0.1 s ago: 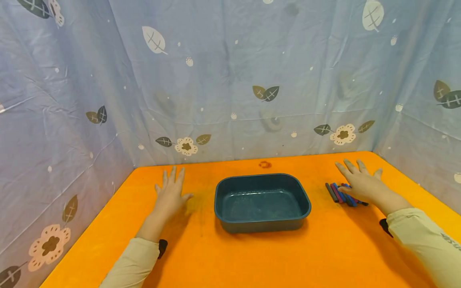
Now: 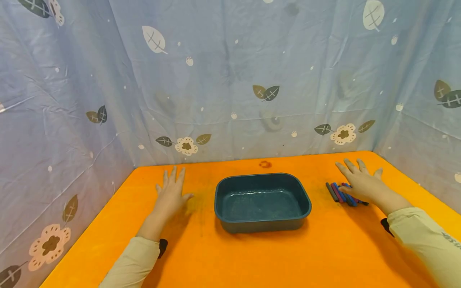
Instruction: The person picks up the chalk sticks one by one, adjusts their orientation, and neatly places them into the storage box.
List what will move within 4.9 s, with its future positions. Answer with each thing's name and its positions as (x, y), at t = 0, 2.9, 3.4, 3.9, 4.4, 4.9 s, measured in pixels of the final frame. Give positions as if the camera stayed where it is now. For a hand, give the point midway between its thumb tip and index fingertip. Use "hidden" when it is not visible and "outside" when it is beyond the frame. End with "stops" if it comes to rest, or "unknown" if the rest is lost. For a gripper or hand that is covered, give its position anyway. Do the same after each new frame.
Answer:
dark gray chalk stick: hidden hidden hidden (355, 180) (335, 176) (316, 175)
left hand: (189, 182) (216, 188) stops

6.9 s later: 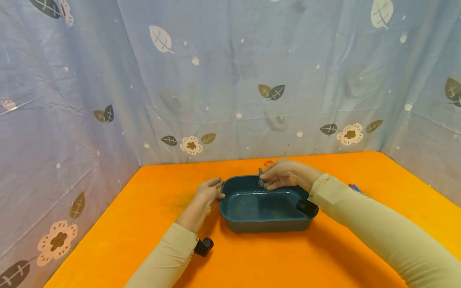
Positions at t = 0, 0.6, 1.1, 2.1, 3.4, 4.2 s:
dark gray chalk stick: (261, 178) (251, 196) (248, 200) (234, 204) stops
right hand: (262, 177) (251, 197) (250, 201) (275, 173) (334, 167) (353, 175)

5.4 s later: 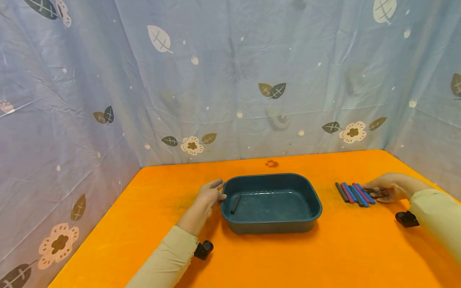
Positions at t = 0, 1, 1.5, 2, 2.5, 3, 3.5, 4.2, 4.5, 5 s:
blue chalk stick: (367, 195) (368, 195) (364, 190) (360, 184) (356, 179) (341, 176) (323, 173) (305, 173) (295, 171) (281, 174)

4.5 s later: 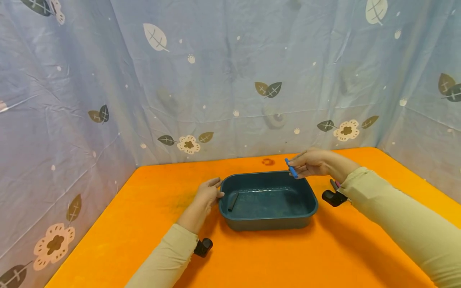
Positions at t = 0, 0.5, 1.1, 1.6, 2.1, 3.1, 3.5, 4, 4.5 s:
blue chalk stick: (291, 168) (277, 171) (263, 184) (252, 197) (246, 200) (234, 205) stops
right hand: (289, 166) (277, 168) (263, 181) (251, 195) (245, 197) (235, 202) (238, 200) (248, 186) (260, 177)

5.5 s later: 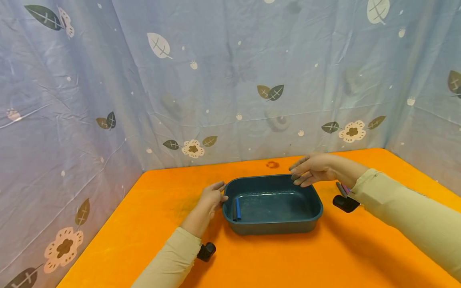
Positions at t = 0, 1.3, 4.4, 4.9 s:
right hand: (293, 171) (333, 167) unknown

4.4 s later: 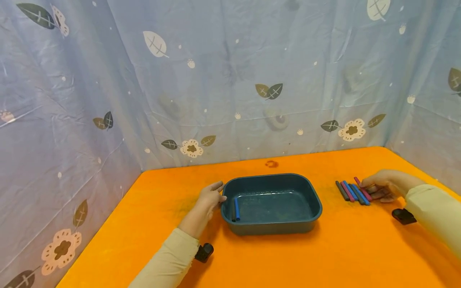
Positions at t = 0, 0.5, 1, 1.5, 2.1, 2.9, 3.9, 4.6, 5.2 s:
pink chalk stick: hidden hidden (351, 179) (331, 178) (310, 177) (283, 179) (257, 198) (240, 209) (240, 209)

